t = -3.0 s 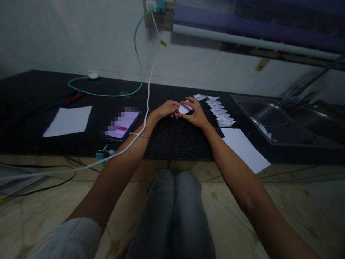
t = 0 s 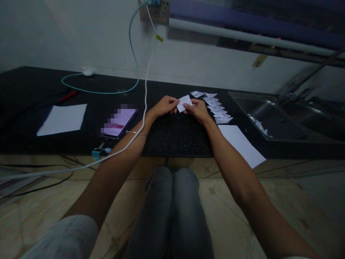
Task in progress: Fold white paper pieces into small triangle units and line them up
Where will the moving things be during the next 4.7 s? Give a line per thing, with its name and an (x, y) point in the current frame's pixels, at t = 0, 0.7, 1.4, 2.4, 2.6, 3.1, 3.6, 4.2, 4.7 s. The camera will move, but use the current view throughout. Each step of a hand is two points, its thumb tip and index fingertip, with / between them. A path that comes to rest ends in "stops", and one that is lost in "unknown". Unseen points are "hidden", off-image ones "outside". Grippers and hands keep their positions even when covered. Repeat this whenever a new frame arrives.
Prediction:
folded white paper piece: (184, 103) (183, 103) (184, 102) (182, 107) (183, 107) (183, 107) (178, 108) (177, 111) (176, 112)
left hand: (183, 101)/(177, 111) (182, 101)/(178, 109) (182, 99)/(176, 111) (180, 105)/(178, 112) (181, 104)/(178, 110) (180, 103)/(180, 110) (176, 101)/(176, 105) (174, 105)/(173, 108) (182, 103)/(174, 110)
right hand: (183, 104)/(184, 103) (183, 105)/(183, 103) (183, 103)/(185, 102) (183, 103)/(184, 99) (184, 102)/(185, 101) (183, 101)/(184, 102) (180, 107)/(177, 106) (178, 112)/(174, 112) (178, 114)/(174, 114)

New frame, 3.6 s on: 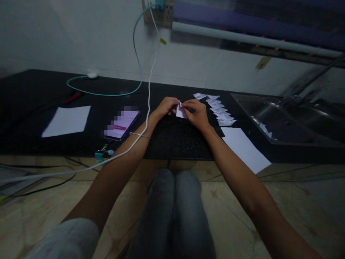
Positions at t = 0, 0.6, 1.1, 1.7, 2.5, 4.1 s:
left hand: (178, 103)/(177, 107) (176, 107)/(175, 110) (184, 105)/(176, 112) (182, 104)/(176, 112) (181, 102)/(177, 109) (187, 105)/(181, 114)
right hand: (182, 109)/(179, 108) (180, 114)/(176, 114) (180, 116)/(176, 116) (178, 114)/(177, 115) (182, 108)/(183, 109) (183, 106)/(183, 103)

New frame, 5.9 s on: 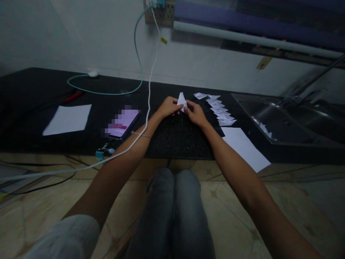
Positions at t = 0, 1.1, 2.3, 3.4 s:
folded white paper piece: (182, 101) (184, 101) (183, 101) (184, 108)
left hand: (183, 106)/(181, 110) (185, 106)/(185, 109) (183, 105)/(179, 108) (182, 107)/(184, 99)
right hand: (182, 107)/(182, 101) (185, 102)/(187, 102) (183, 104)/(184, 104) (187, 108)/(188, 106)

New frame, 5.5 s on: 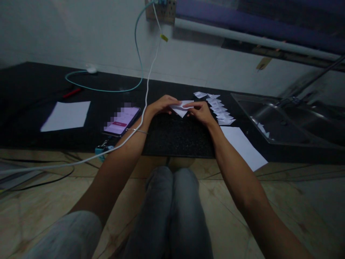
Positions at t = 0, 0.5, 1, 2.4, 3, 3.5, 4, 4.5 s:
folded white paper piece: (182, 108) (184, 105) (185, 108) (184, 100) stops
left hand: (183, 105)/(181, 110) (185, 108)/(181, 114) (189, 110)/(182, 116) (182, 103)/(183, 102) (184, 99)/(186, 101) (183, 94)/(186, 99) (185, 98)/(185, 102) (184, 97)/(184, 102)
right hand: (187, 109)/(184, 108) (190, 102)/(190, 100) (185, 106)/(185, 105) (190, 99)/(189, 101) (193, 96)/(190, 100) (194, 94)/(192, 98) (193, 96)/(192, 102) (195, 94)/(192, 101)

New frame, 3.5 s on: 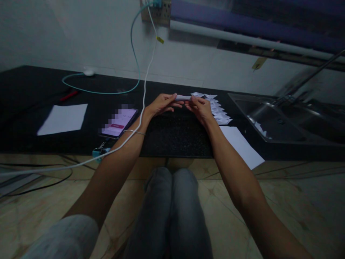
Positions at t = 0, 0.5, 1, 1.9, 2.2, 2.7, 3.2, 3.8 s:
left hand: (180, 95)/(184, 100) (182, 99)/(182, 102) (181, 98)/(181, 102) (179, 95)/(179, 93) (185, 102)/(180, 110) (180, 94)/(177, 107) (174, 88)/(179, 106) (173, 92)/(173, 99)
right hand: (191, 95)/(189, 99) (190, 97)/(189, 103) (192, 95)/(190, 102) (190, 96)/(192, 98) (186, 99)/(189, 99) (183, 102)/(187, 98) stops

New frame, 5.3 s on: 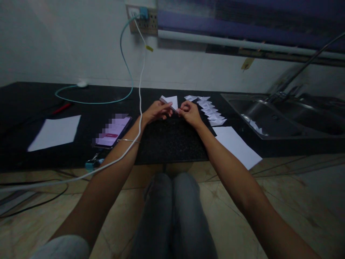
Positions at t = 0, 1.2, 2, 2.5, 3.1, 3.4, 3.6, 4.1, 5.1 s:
folded white paper piece: (171, 103) (171, 100) (169, 102) (172, 109) (175, 115) (176, 116) (177, 113) (177, 111) (181, 112)
left hand: (174, 101)/(171, 110) (174, 96)/(173, 109) (172, 100)/(171, 103) (178, 105)/(178, 112) (177, 113)/(179, 116) (177, 111)/(180, 116) (179, 109)/(177, 116) (179, 107)/(177, 112) (181, 110)/(178, 116)
right hand: (175, 110)/(181, 109) (174, 109)/(175, 111) (180, 103)/(179, 103) (177, 103)/(176, 107) (177, 108)/(180, 111) (178, 108)/(180, 111) (178, 106)/(179, 109) (177, 104)/(177, 104) (181, 101)/(178, 103)

